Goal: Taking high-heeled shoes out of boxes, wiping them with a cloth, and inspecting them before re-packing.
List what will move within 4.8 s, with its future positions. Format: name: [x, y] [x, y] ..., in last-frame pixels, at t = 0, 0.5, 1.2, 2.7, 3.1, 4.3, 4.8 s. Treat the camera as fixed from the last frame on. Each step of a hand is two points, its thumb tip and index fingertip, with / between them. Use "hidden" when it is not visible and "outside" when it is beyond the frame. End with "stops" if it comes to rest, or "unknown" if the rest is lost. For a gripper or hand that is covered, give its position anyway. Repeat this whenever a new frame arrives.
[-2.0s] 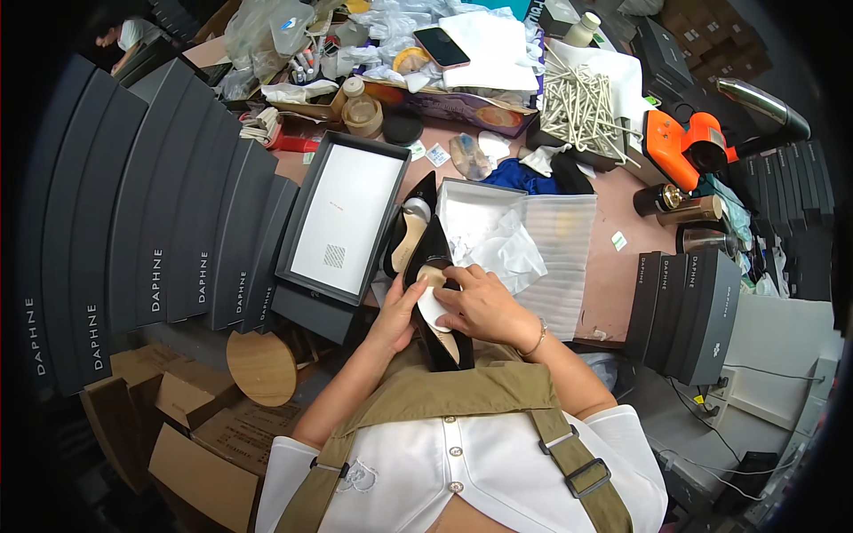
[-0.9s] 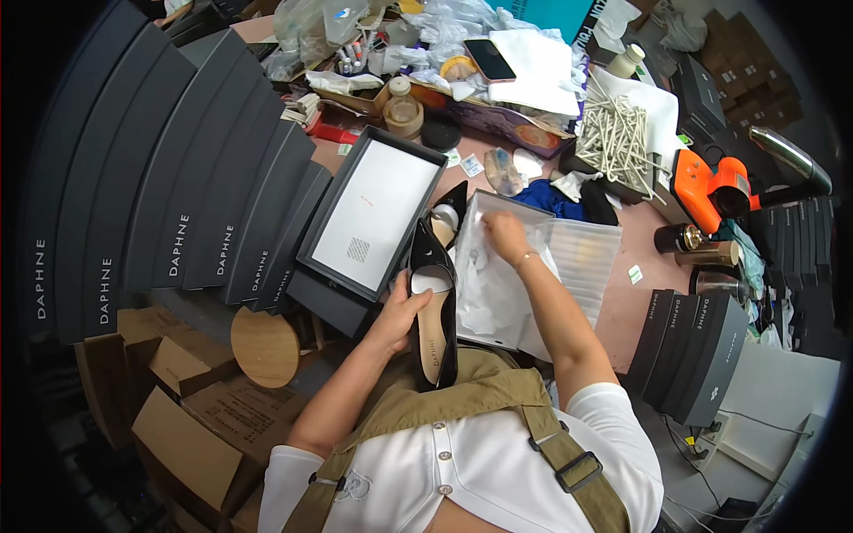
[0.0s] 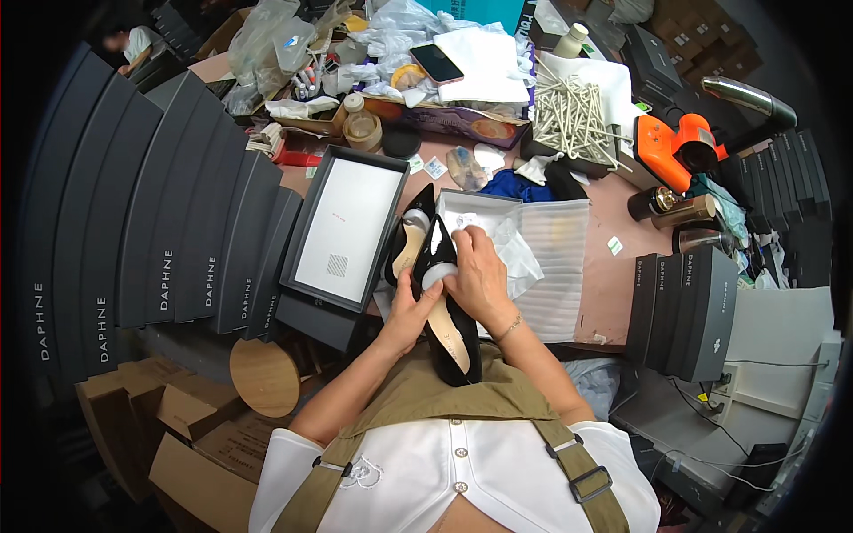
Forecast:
black patent high-heeled shoe: [445, 301] [426, 304] [459, 304] [471, 296] [458, 295] [447, 308] [460, 313]
white toe-shaping insert: [437, 276] [420, 281] [454, 280] [472, 274] [455, 271] [445, 289] [455, 294]
small white wiping cloth: [536, 169] [536, 169] [536, 169] [536, 169] [536, 169] [547, 156] [463, 265]
left hand: [438, 282]/[424, 265] [417, 288]/[408, 275] [458, 290]/[449, 260] [458, 292]/[452, 258] [436, 226]/[457, 228] [410, 236]/[448, 236] [425, 238]/[466, 241]
right hand: [454, 272]/[453, 237] [461, 231]/[466, 205] [467, 292]/[473, 285] [476, 286]/[492, 216] [500, 222]/[506, 196] [563, 135]/[566, 142] [475, 280]/[468, 264]

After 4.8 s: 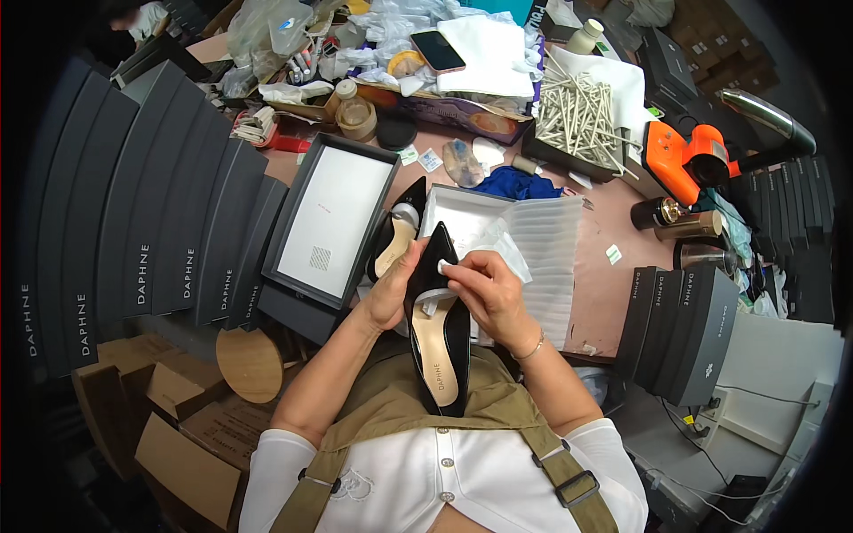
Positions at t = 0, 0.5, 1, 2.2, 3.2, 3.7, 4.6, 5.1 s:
black patent high-heeled shoe: [439, 320] [437, 326] [441, 334] [441, 320] [376, 278] [369, 281] [453, 285] [476, 286]
white toe-shaping insert: [435, 298] [433, 306] [439, 307] [440, 293] hidden hidden [465, 246] hidden
small white wiping cloth: [446, 268] [452, 289] [448, 246] [481, 279] [472, 327] [467, 333] [468, 300] hidden
left hand: [406, 237]/[452, 242] [409, 242]/[455, 248] [413, 245]/[458, 253] [422, 302]/[439, 295] [385, 259]/[438, 248] [382, 263]/[437, 254] [415, 282]/[412, 250] [450, 350]/[430, 289]
right hand: [457, 286]/[450, 269] [466, 306]/[450, 291] [470, 258]/[454, 241] [463, 240]/[452, 237] [471, 310]/[467, 299] [463, 321]/[459, 310] [462, 307]/[451, 292] [477, 298]/[461, 287]

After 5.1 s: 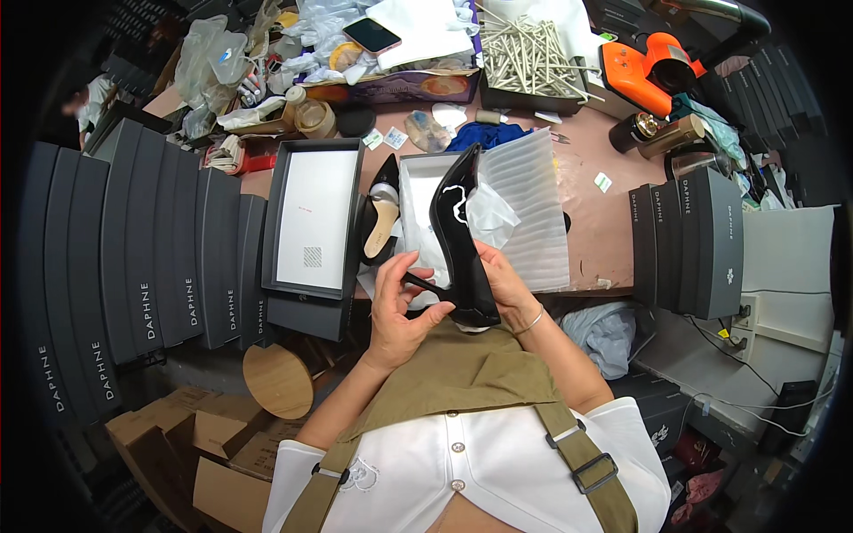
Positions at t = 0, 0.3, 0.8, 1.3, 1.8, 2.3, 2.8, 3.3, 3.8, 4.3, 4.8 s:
black patent high-heeled shoe: [461, 240] [466, 234] [463, 228] [394, 233] [435, 216] [394, 256] [373, 280] [358, 319] [349, 305] [379, 251] [325, 350]
small white wiping cloth: hidden hidden hidden [424, 242] [428, 248] [432, 255] [459, 74] [501, 99] stops
black polishing pad: [566, 223] [566, 223] [566, 223] hidden hidden hidden hidden hidden hidden [435, 243] hidden
left hand: [451, 309]/[416, 254] [454, 313]/[427, 259] [434, 296]/[402, 247] [395, 259]/[427, 252] [431, 256]/[408, 223] [385, 265]/[429, 262] [371, 271]/[398, 261] [378, 252]/[413, 244] [381, 252]/[406, 254] [370, 243]/[387, 232] [310, 305]/[331, 294]
right hand: [466, 252]/[449, 246] [469, 251]/[454, 241] [459, 249]/[445, 235] [417, 244]/[407, 224] [428, 240]/[417, 233] [420, 260]/[415, 240] [453, 78]/[456, 60] [592, 204]/[592, 200] [536, 212]/[542, 202] [461, 265]/[441, 244] [410, 373]/[389, 367]

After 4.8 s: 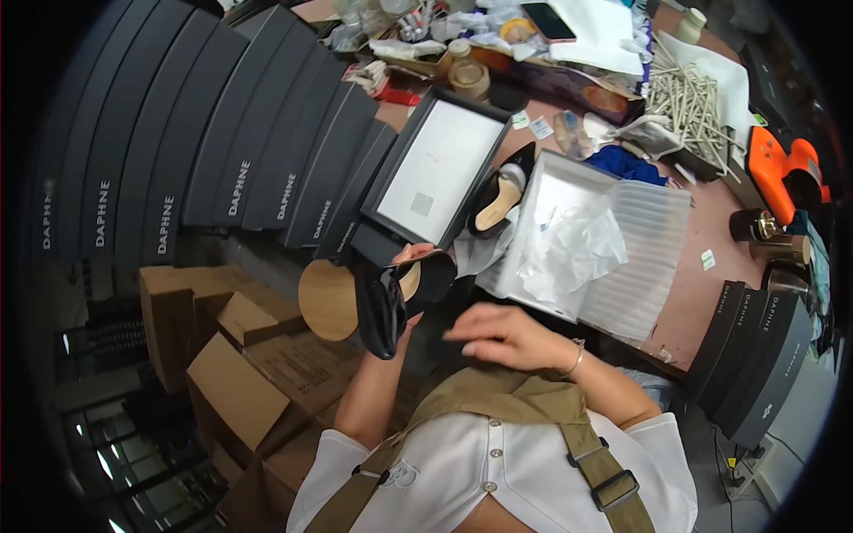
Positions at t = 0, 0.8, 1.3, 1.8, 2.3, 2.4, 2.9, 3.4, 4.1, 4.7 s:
black patent high-heeled shoe: [397, 296] [336, 392] [367, 423] [367, 421] [361, 420] [348, 414] [364, 433] [365, 430] [360, 414] [375, 396]
black polishing pad: hidden hidden [401, 407] [407, 360] [403, 375] [413, 372] [405, 418] [407, 419] [416, 406] hidden
left hand: [401, 249]/[426, 247] [341, 330]/[364, 328] [373, 363]/[395, 358] [376, 361]/[398, 356] [368, 357]/[392, 354] [359, 352]/[381, 354] [380, 373]/[404, 370] [385, 372]/[409, 370] [383, 350]/[407, 358] [405, 344]/[423, 359]
right hand: [470, 353]/[454, 340] [412, 391]/[405, 368] [382, 387]/[398, 340] [392, 383]/[404, 342] [394, 383]/[410, 333] [408, 382]/[425, 337] [399, 431]/[398, 410] [404, 433]/[400, 404] [421, 408]/[412, 389] [412, 398]/[408, 392]

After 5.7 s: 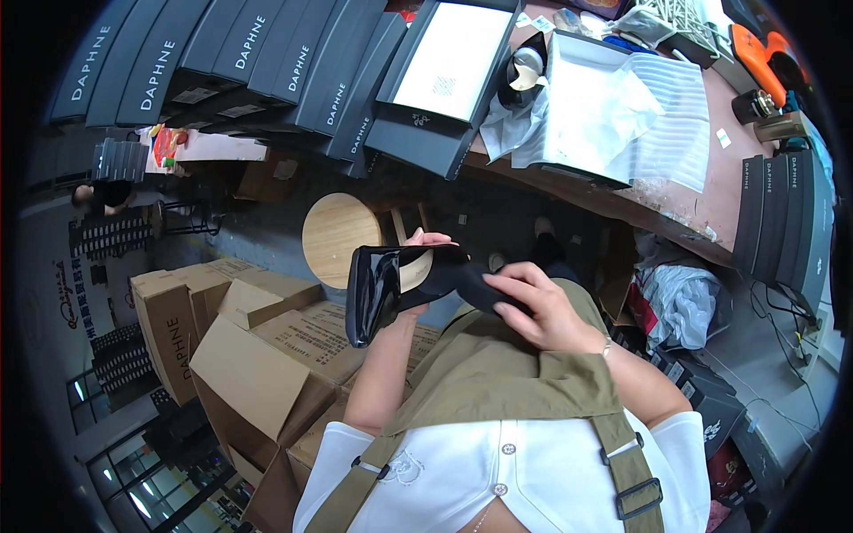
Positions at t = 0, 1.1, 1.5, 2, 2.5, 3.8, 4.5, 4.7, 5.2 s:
black patent high-heeled shoe: [397, 282] [399, 316] [418, 341] [414, 336] [399, 328] [450, 330] [444, 210] [466, 186] [540, 159]
black polishing pad: [482, 289] [474, 246] [454, 252] [450, 254] [450, 260] hidden hidden [526, 235] [583, 164]
left hand: [415, 231]/[444, 240] [411, 235]/[442, 239] [418, 249]/[448, 253] [409, 248]/[441, 250] [408, 248]/[442, 252] [421, 236]/[450, 242] [451, 239]/[481, 234] [472, 218]/[502, 216] [540, 190]/[570, 203]
right hand: [501, 311]/[487, 280] [466, 281]/[483, 205] [440, 293]/[454, 224] [437, 289]/[446, 226] [439, 293]/[447, 227] [460, 298]/[451, 287] [492, 260]/[482, 245] [559, 242]/[546, 228] [574, 178]/[572, 159]

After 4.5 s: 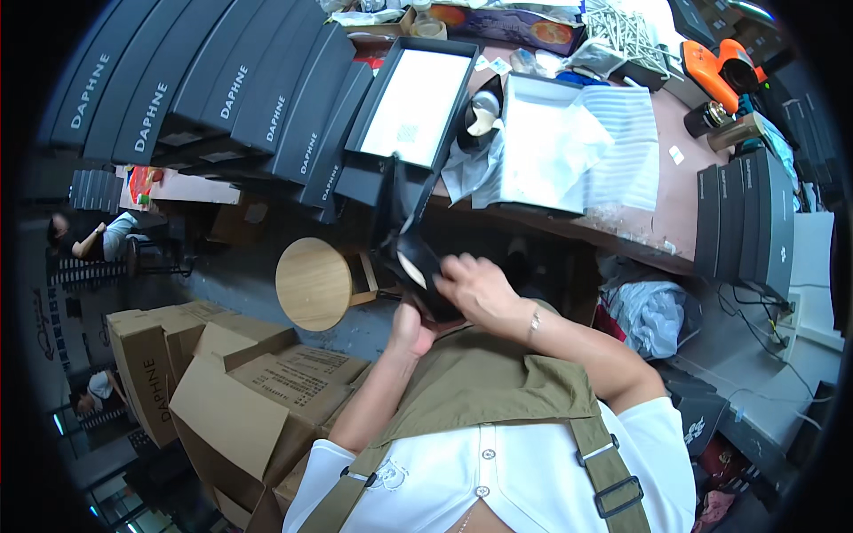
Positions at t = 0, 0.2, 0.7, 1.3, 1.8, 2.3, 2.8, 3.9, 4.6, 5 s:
black patent high-heeled shoe: [411, 253] [430, 229] [497, 200] [499, 159] [501, 151] [502, 159] [504, 165] [499, 140] [472, 86] [425, 102]
small white wiping cloth: [596, 59] [596, 59] [596, 59] [596, 59] [596, 59] [596, 59] [596, 59] [596, 59] [573, 32] [470, 27]
black polishing pad: hidden [486, 271] [536, 201] [557, 160] [535, 161] [536, 176] [537, 185] hidden hidden hidden
left hand: [418, 280]/[447, 274] [436, 259]/[465, 255] [498, 229]/[527, 238] [498, 192]/[533, 202] [491, 186]/[517, 192] [488, 187]/[515, 197] [489, 192]/[512, 197] [489, 161]/[520, 169] [464, 108]/[495, 103] [422, 125]/[451, 115]
right hand: [456, 297]/[447, 284] [517, 276]/[504, 264] [528, 215]/[526, 198] [563, 179]/[561, 154] [533, 189]/[526, 174] [532, 197]/[525, 185] [531, 202]/[524, 193] [607, 79]/[604, 74] [569, 3]/outside [461, 12]/[456, 9]

